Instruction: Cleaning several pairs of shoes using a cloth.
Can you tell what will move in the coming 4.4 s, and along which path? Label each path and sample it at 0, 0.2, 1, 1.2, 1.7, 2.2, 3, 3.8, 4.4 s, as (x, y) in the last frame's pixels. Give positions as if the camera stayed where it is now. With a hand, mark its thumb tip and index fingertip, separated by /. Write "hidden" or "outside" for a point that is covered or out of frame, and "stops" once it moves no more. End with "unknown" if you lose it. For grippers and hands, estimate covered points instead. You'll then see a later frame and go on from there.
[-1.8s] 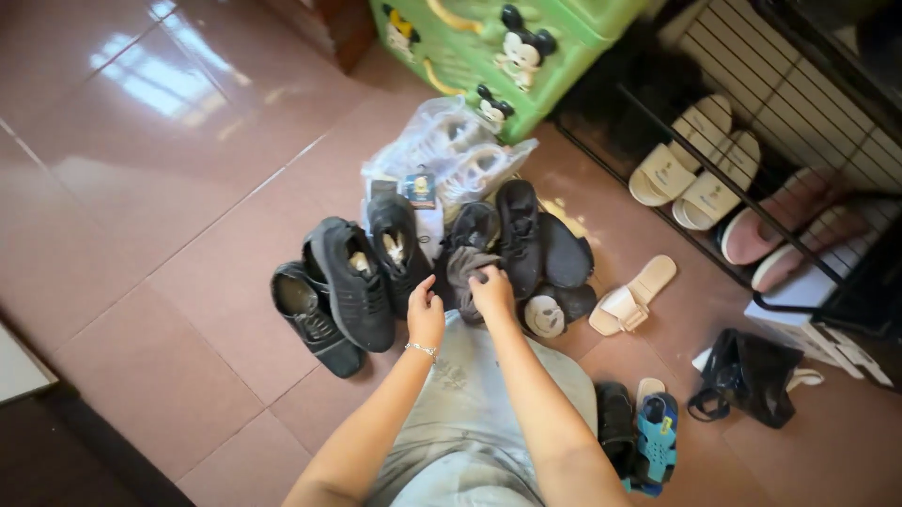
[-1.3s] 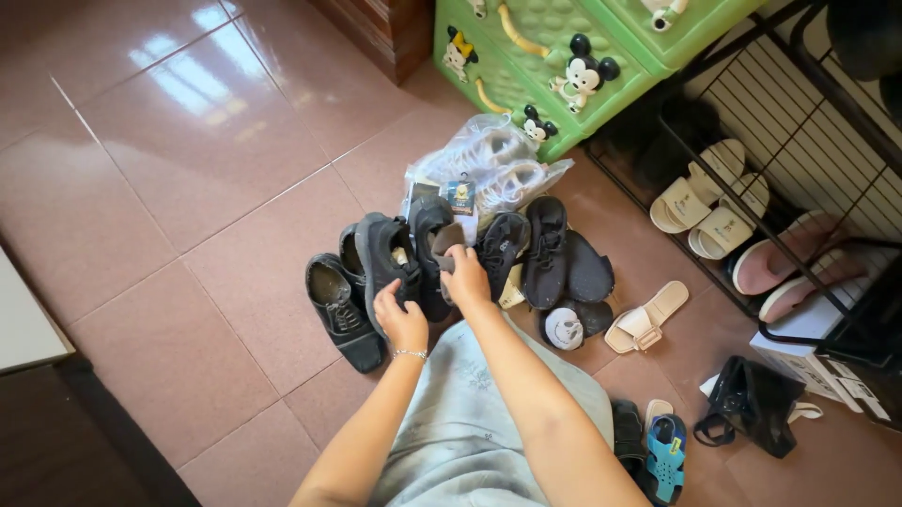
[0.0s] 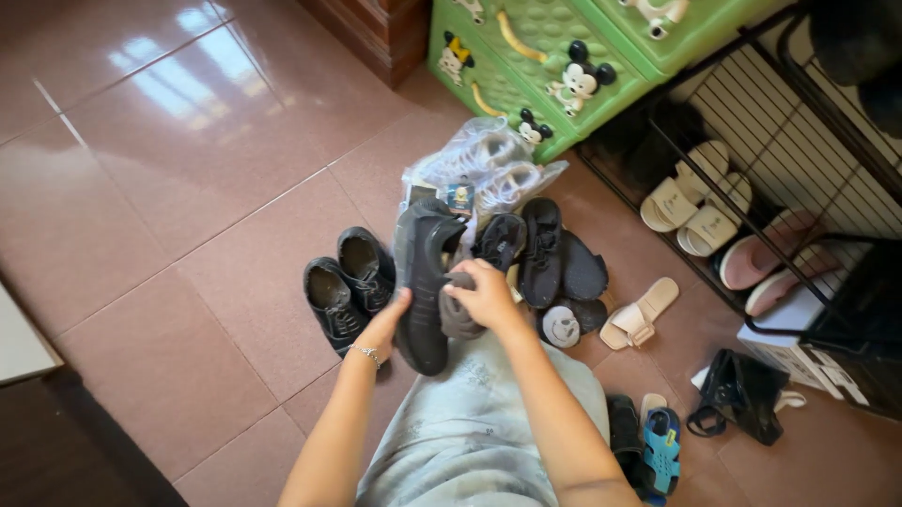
grey-brown cloth: (458, 307) (525, 305) (661, 252) (658, 285) (651, 324) (614, 334) (615, 240) (636, 153) (563, 262)
black sneaker with grey sole: (426, 286) (488, 291) (580, 337) (583, 352) (598, 321) (583, 246) (622, 215) (631, 136) (641, 110)
left hand: (406, 290)/(422, 296) (470, 296)/(489, 302) (581, 342)/(567, 311) (578, 347)/(573, 333) (579, 305)/(603, 320) (580, 260)/(604, 269) (593, 267)/(586, 255) (569, 218)/(574, 221) (501, 265)/(505, 257)
right hand: (448, 289)/(456, 275) (520, 282)/(530, 269) (644, 284)/(634, 262) (686, 285)/(683, 270) (648, 316)/(635, 301) (617, 362)/(620, 352) (624, 242)/(631, 239) (631, 148)/(644, 152) (556, 269)/(573, 266)

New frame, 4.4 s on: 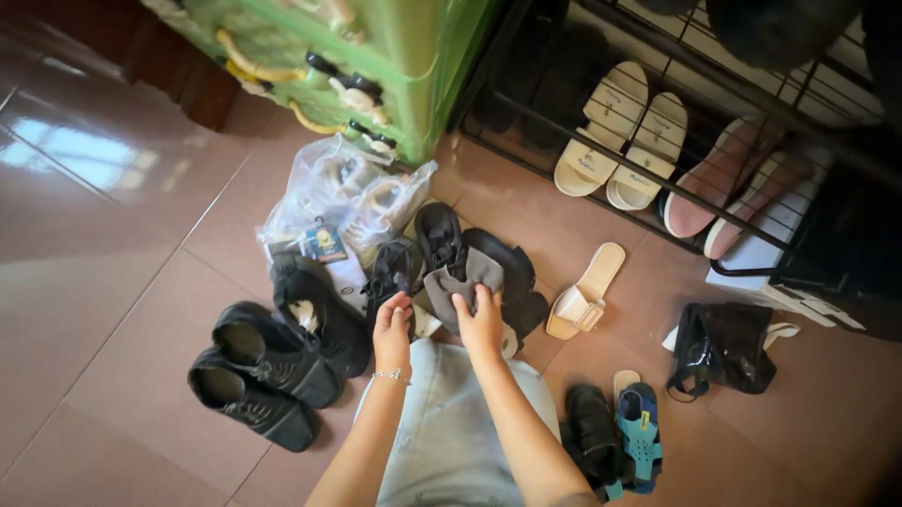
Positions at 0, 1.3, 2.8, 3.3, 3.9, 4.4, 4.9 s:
grey-brown cloth: (462, 284) (336, 362) (562, 233) (505, 255) (556, 280) (541, 302) (533, 333)
black sneaker with grey sole: (320, 315) (320, 321) (512, 318) (503, 236) (520, 245) (497, 238) (512, 255)
left hand: (400, 308)/(404, 295) (280, 351)/(276, 337) (487, 323)/(506, 332) (487, 274)/(504, 274) (506, 255)/(523, 265) (484, 251)/(503, 258) (489, 253)/(512, 261)
right hand: (456, 296)/(475, 284) (348, 351)/(345, 329) (573, 233)/(556, 228) (515, 304)/(510, 272) (542, 300)/(553, 279) (542, 314)/(539, 298) (538, 317)/(539, 304)

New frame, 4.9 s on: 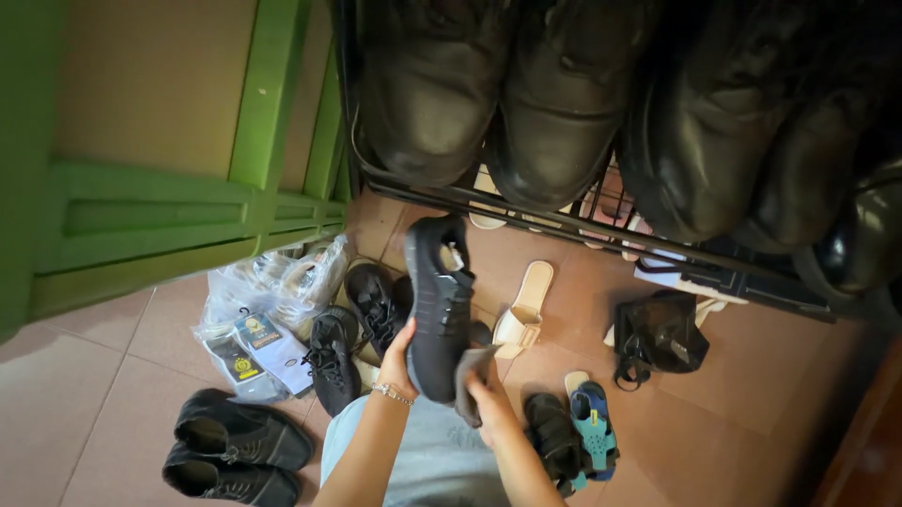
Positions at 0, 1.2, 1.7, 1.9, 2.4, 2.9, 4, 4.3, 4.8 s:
grey-brown cloth: (472, 380) (457, 196) (455, 250) (453, 259) (468, 265) (457, 276) (491, 320) (493, 341) (487, 372)
black sneaker with grey sole: (438, 307) (440, 150) hidden hidden hidden hidden hidden hidden hidden
pair of white slides: (510, 208) (510, 208) (510, 208) (510, 208) (534, 189) (499, 205) (529, 268) (542, 296) (557, 309)
left hand: (410, 318)/(437, 315) (416, 321)/(422, 311) (427, 301)/(424, 289) (454, 275)/(452, 264) (441, 254)/(449, 257) (434, 266)/(439, 265) (487, 314)/(491, 298) (488, 336)/(488, 324) (474, 360)/(472, 346)
right hand: (473, 365)/(476, 346) (461, 167)/(466, 165) (458, 257)/(472, 245) (470, 286)/(472, 259) (558, 196)/(551, 201) (506, 203)/(515, 200) (528, 320)/(537, 304) (537, 343)/(546, 334) (544, 356)/(547, 351)

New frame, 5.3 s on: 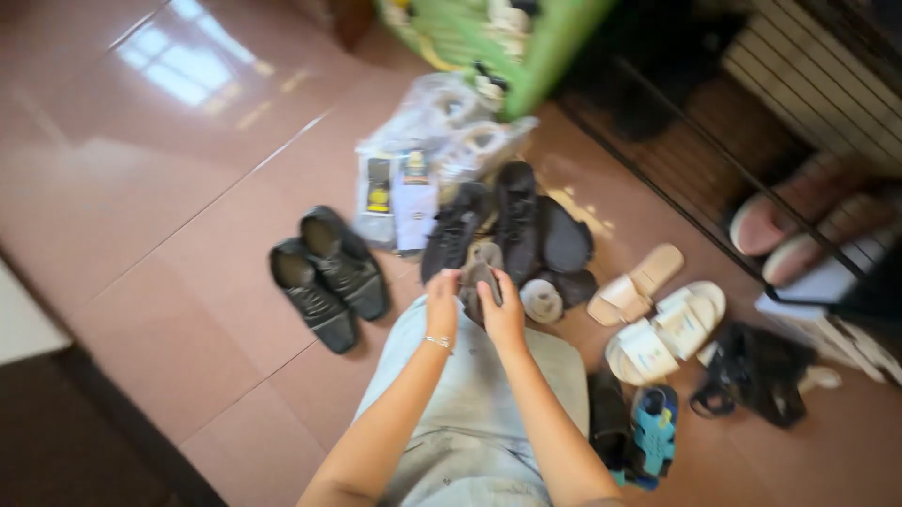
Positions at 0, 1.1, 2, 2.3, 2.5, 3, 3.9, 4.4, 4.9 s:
grey-brown cloth: (479, 284) (477, 232) (738, 282) (742, 271) (691, 299) (712, 323) (643, 364) (733, 326) (668, 339)
black leather dress shoe: (344, 262) (446, 285) (544, 290) (567, 270) (575, 281) (599, 258) (597, 256) (596, 247) (594, 243)
left hand: (450, 275)/(457, 277) (438, 291)/(434, 288) (683, 347)/(679, 333) (673, 331)/(669, 334) (676, 347)/(674, 348) (698, 327)/(698, 282) (615, 266)/(615, 290) (613, 245)/(609, 269) (611, 239)/(605, 255)
right hand: (482, 286)/(491, 271) (471, 251)/(471, 231) (757, 310)/(775, 291) (760, 300)/(779, 272) (722, 314)/(717, 292) (711, 342)/(716, 319) (644, 378)/(634, 348) (712, 365)/(710, 340) (676, 356)/(674, 331)

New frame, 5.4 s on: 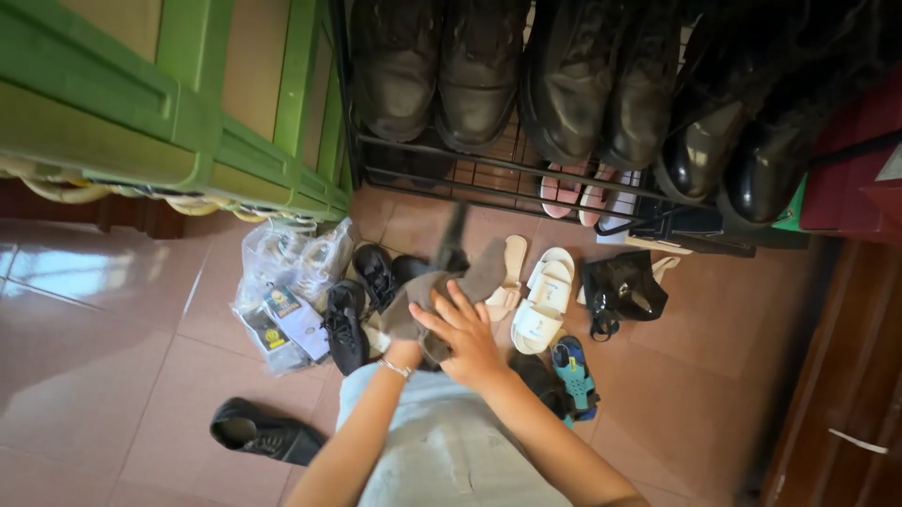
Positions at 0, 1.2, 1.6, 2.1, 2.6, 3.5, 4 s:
grey-brown cloth: (437, 299) (475, 280) (438, 268) (464, 243) (457, 311) (493, 315) (508, 311)
black leather dress shoe: (445, 268) (422, 295) (418, 292) (434, 321) (403, 273) (433, 259) (442, 254)
left hand: (430, 314)/(429, 302) (388, 300)/(423, 312) (390, 300)/(418, 310) (401, 307)/(437, 325) (373, 285)/(414, 282) (421, 305)/(419, 278) (424, 300)/(429, 275)
right hand: (445, 326)/(437, 294) (474, 286)/(457, 286) (440, 322)/(431, 294) (467, 267)/(462, 239) (451, 328)/(447, 324) (448, 347)/(469, 309) (454, 349)/(487, 303)

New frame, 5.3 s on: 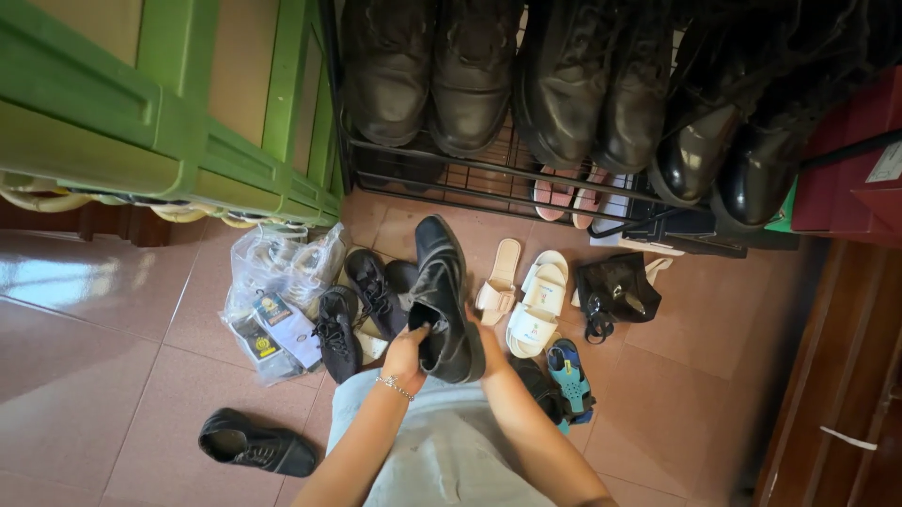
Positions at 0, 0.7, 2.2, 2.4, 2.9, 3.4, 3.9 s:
grey-brown cloth: hidden (503, 325) (448, 257) (493, 287) (481, 250) (492, 282) (508, 325)
black leather dress shoe: (443, 300) (422, 300) (444, 347) (441, 339) (438, 328) (446, 338) (442, 291)
left hand: (427, 328)/(434, 318) (409, 322)/(408, 309) (415, 360)/(420, 337) (411, 358)/(418, 325) (409, 346)/(413, 306) (412, 346)/(419, 313) (417, 319)/(390, 313)
right hand: (464, 316)/(443, 323) (490, 349)/(500, 341) (458, 262)/(457, 256) (485, 269)/(486, 271) (448, 286)/(453, 279) (477, 293)/(485, 278) (500, 317)/(503, 307)

